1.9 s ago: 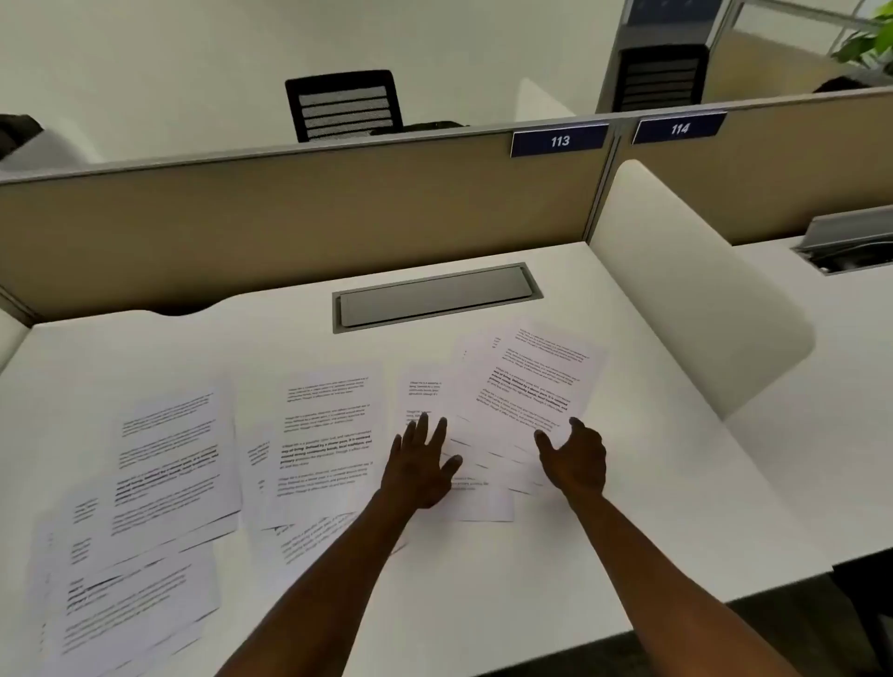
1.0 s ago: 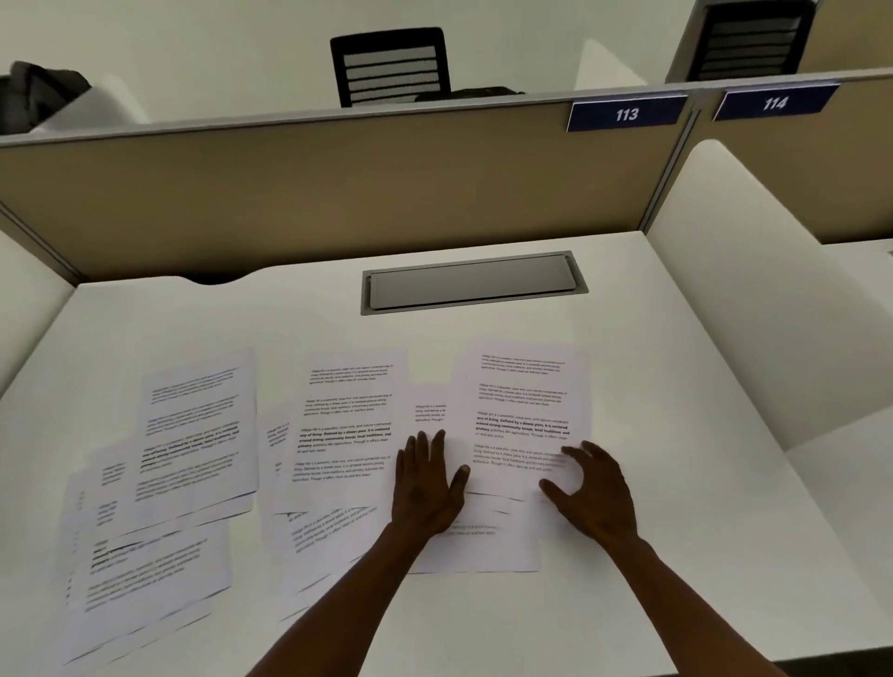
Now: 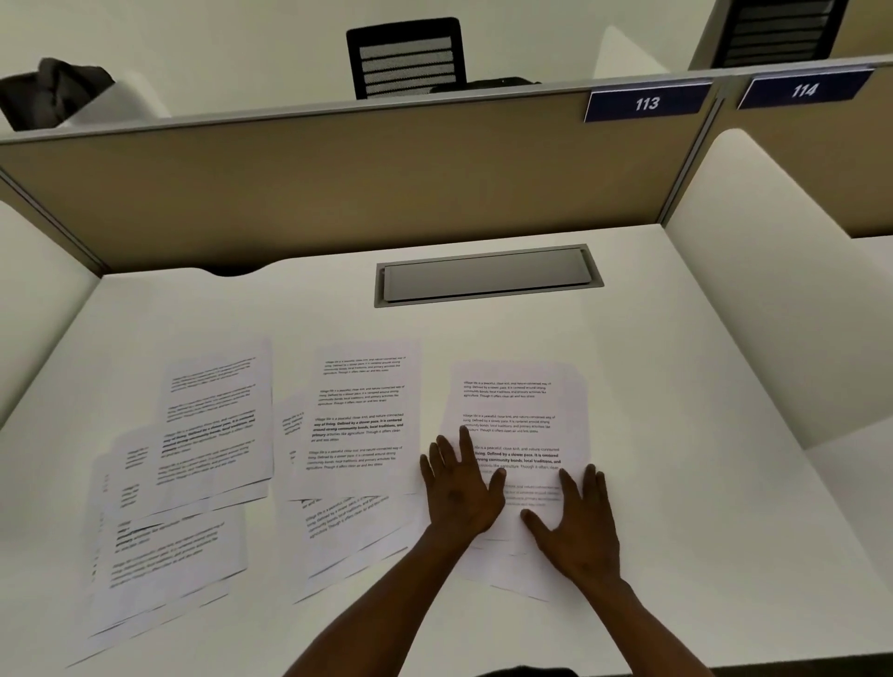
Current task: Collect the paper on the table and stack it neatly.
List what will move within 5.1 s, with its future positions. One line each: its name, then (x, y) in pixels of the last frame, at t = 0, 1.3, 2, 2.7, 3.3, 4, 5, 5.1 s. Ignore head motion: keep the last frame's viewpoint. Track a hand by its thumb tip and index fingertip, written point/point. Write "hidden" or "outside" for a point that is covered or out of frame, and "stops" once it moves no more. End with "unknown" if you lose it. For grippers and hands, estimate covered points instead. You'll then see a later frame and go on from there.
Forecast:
stack of printed white paper: (516, 458) (512, 475) (516, 471) (447, 470) (412, 449) (393, 446) (382, 488) (378, 490)
pile of printed white sheets: (352, 447) (352, 447) (352, 447) (352, 447) (317, 424) (303, 444) hidden hidden
left hand: (500, 466)/(457, 425) (485, 443)/(445, 446) (482, 443)/(476, 425) (400, 439)/(397, 423) (336, 472)/(315, 449) (339, 478)/(338, 494) (343, 485)/(309, 467) (342, 477)/(303, 464)
right hand: (525, 507)/(569, 467) (541, 520)/(567, 479) (540, 504)/(576, 472) (486, 460)/(484, 451) (445, 439)/(449, 416) (416, 421)/(449, 406) (420, 474)/(430, 443) (414, 477)/(429, 445)

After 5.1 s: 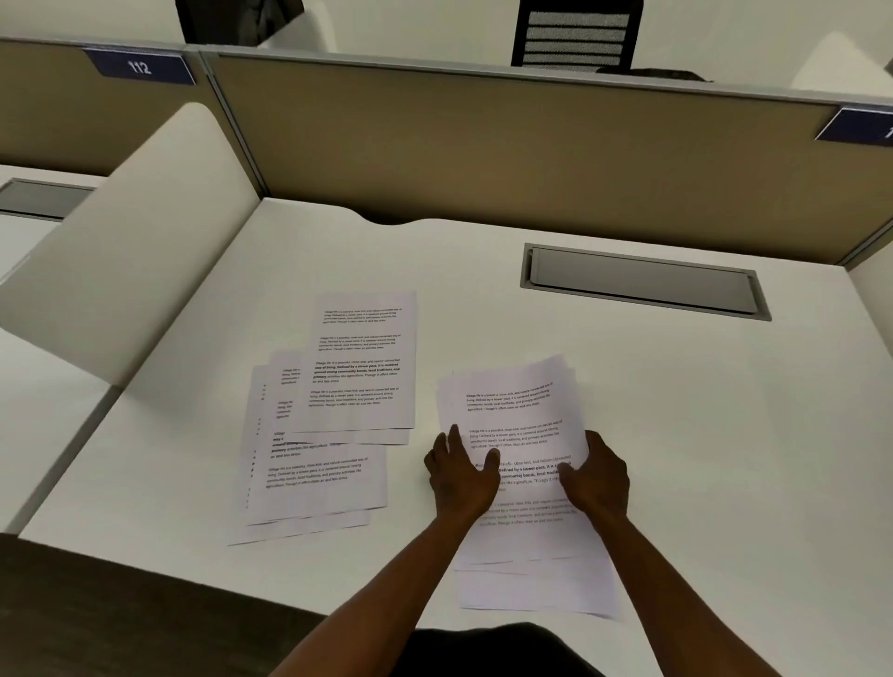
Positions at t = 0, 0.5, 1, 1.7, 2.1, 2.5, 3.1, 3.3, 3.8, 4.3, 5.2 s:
stack of printed white paper: (522, 469) (523, 474) (522, 479) (516, 473) (489, 449) (435, 414) (403, 380) (406, 379) (380, 377) (374, 384) (384, 435)
pile of printed white sheets: (332, 415) (332, 415) (332, 415) (332, 415) (332, 415) (332, 415) (315, 409) (319, 411) (309, 449) (307, 452) (305, 430)
left hand: (493, 448)/(449, 424) (471, 422)/(430, 429) (482, 436)/(455, 431) (475, 433)/(458, 403) (449, 407)/(439, 372) (390, 368)/(381, 340) (314, 397)/(285, 379) (322, 405)/(293, 379) (328, 393)/(313, 382) (331, 392)/(312, 380) (290, 451)/(267, 438)
right hand: (560, 467)/(576, 440) (548, 464)/(577, 441) (549, 472)/(578, 447) (539, 469)/(573, 445) (514, 441)/(536, 429) (474, 412)/(477, 389) (429, 373)/(443, 349) (426, 370)/(438, 347) (407, 358)/(424, 343) (399, 359)/(407, 348) (415, 422)/(428, 396)

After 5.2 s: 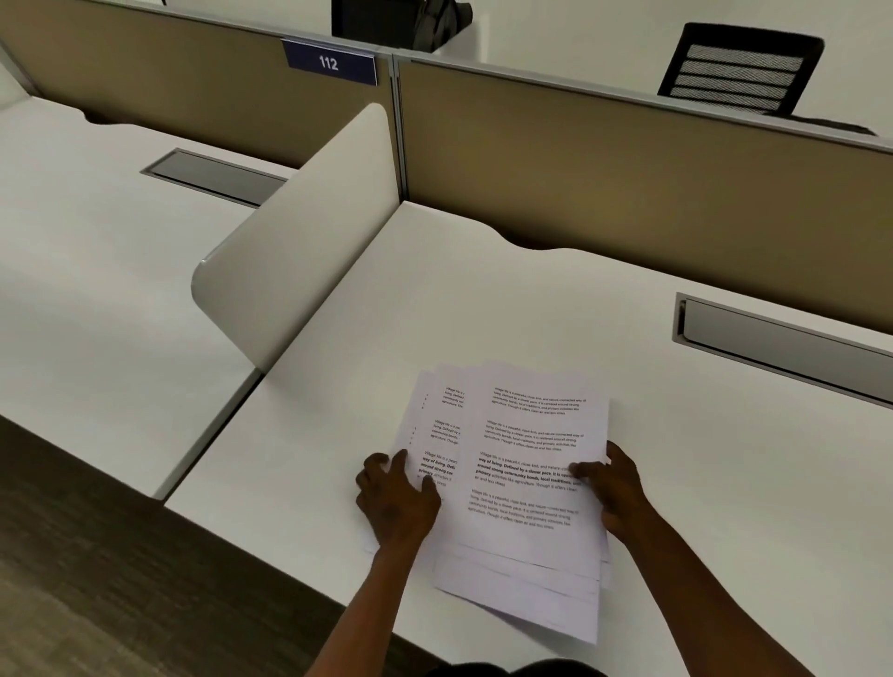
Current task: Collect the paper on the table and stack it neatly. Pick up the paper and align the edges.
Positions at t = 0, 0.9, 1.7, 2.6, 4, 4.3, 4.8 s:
stack of printed white paper: (530, 482) (477, 491) (503, 459) (594, 402) (603, 446) (616, 457) (630, 495)
left hand: (431, 478)/(405, 457) (432, 451)/(400, 444) (467, 452)/(465, 426) (533, 418)/(530, 392) (548, 455)/(547, 433) (570, 468)/(555, 439) (577, 395)/(575, 376)
right hand: (567, 476)/(577, 447) (525, 474)/(542, 453) (546, 450)/(564, 435) (658, 424)/(674, 403) (653, 488)/(660, 464) (683, 483)/(682, 452) (679, 479)/(663, 455)

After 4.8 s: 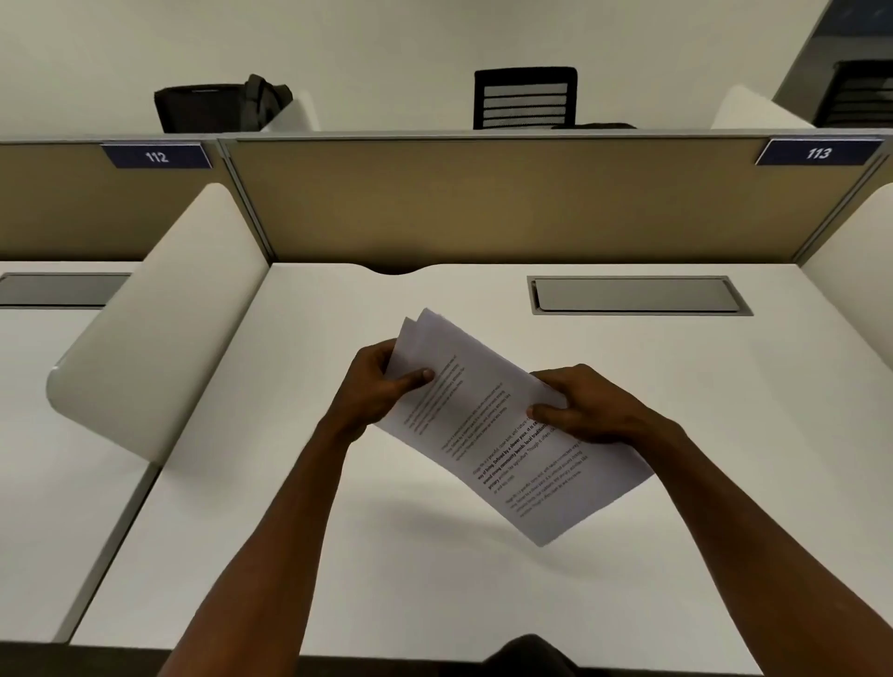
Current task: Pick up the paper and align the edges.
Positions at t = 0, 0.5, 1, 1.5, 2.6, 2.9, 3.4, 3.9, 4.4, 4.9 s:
stack of printed white paper: (500, 433) (484, 423) (487, 421) (493, 427) (493, 430) (515, 409) (500, 404) (521, 370) (544, 383) (502, 400)
left hand: (434, 368)/(431, 355) (395, 388)/(395, 382) (408, 419)/(403, 399) (418, 435)/(413, 412) (416, 377)/(416, 368) (401, 363)/(418, 374) (444, 403)/(446, 399) (482, 405)/(470, 401) (449, 408)/(408, 384) (457, 401)/(456, 378)
right hand: (529, 405)/(517, 393) (579, 450)/(559, 413) (550, 442)/(554, 418) (553, 455)/(560, 430) (545, 468)/(546, 438) (556, 453)/(556, 425) (553, 424)/(554, 395) (505, 407)/(530, 383) (549, 400)/(548, 391) (543, 424)/(538, 413)

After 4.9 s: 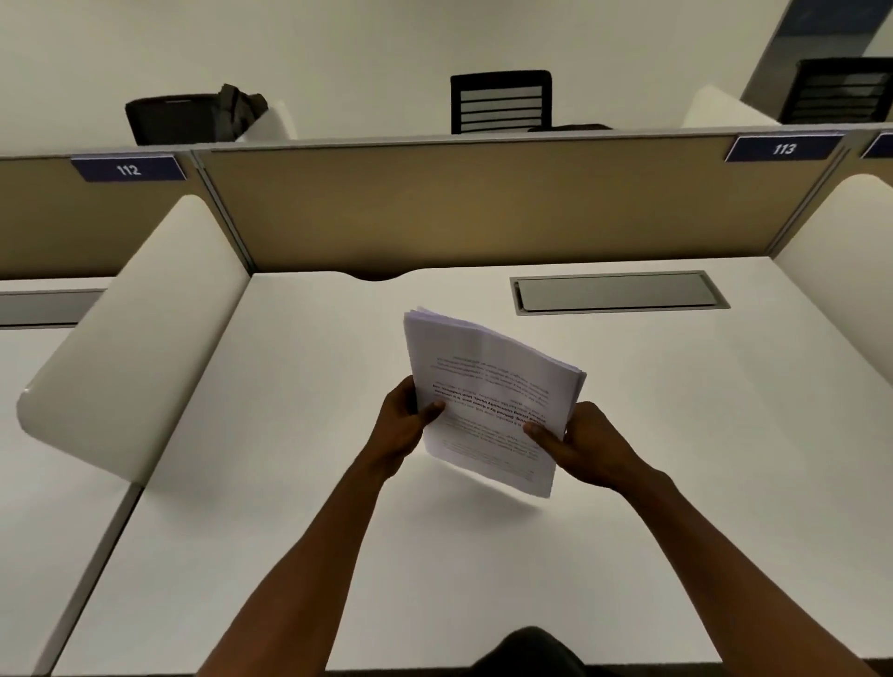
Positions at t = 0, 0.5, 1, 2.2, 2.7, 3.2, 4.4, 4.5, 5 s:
stack of printed white paper: (488, 402) (492, 418) (493, 416) (503, 460) (479, 432) (473, 433) (477, 444) (482, 434) (470, 457)
left hand: (443, 406)/(441, 382) (436, 427)/(434, 406) (437, 434)/(437, 413) (441, 364)/(400, 310) (397, 378)/(406, 392) (389, 422)/(402, 421) (419, 457)/(417, 446) (409, 443)/(393, 428) (430, 417)/(432, 408)
right hand: (529, 425)/(524, 413) (530, 446)/(530, 447) (532, 443)/(532, 446) (543, 424)/(516, 403) (597, 431)/(556, 398) (547, 441)/(547, 433) (555, 436)/(552, 424) (556, 419)/(551, 404) (514, 388)/(507, 381)

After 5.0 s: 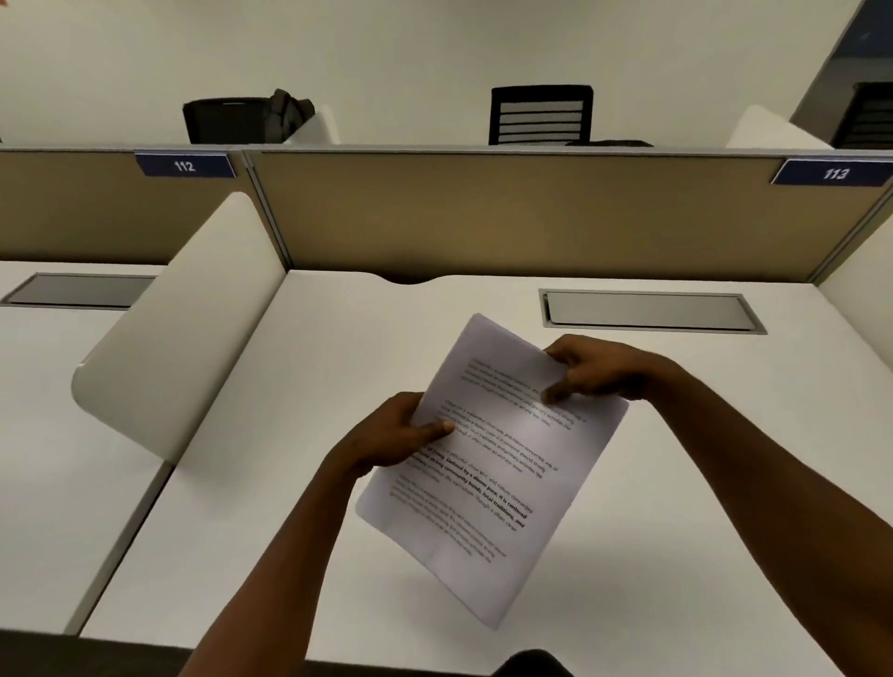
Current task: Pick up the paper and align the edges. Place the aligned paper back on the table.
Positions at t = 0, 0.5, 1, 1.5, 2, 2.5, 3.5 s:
stack of printed white paper: (491, 463) (446, 440) (449, 497) (432, 483) (344, 399) (306, 350) (310, 345)
left hand: (454, 420)/(456, 411) (401, 421)/(411, 417) (405, 453)/(375, 438) (368, 470)/(350, 435) (296, 386)/(278, 369) (270, 338)/(264, 324) (284, 351)/(267, 337)
right hand: (540, 398)/(533, 390) (522, 429)/(495, 431) (498, 467)/(495, 450) (486, 453)/(485, 438) (390, 382)/(397, 369) (345, 341)/(355, 334) (337, 349)/(360, 339)

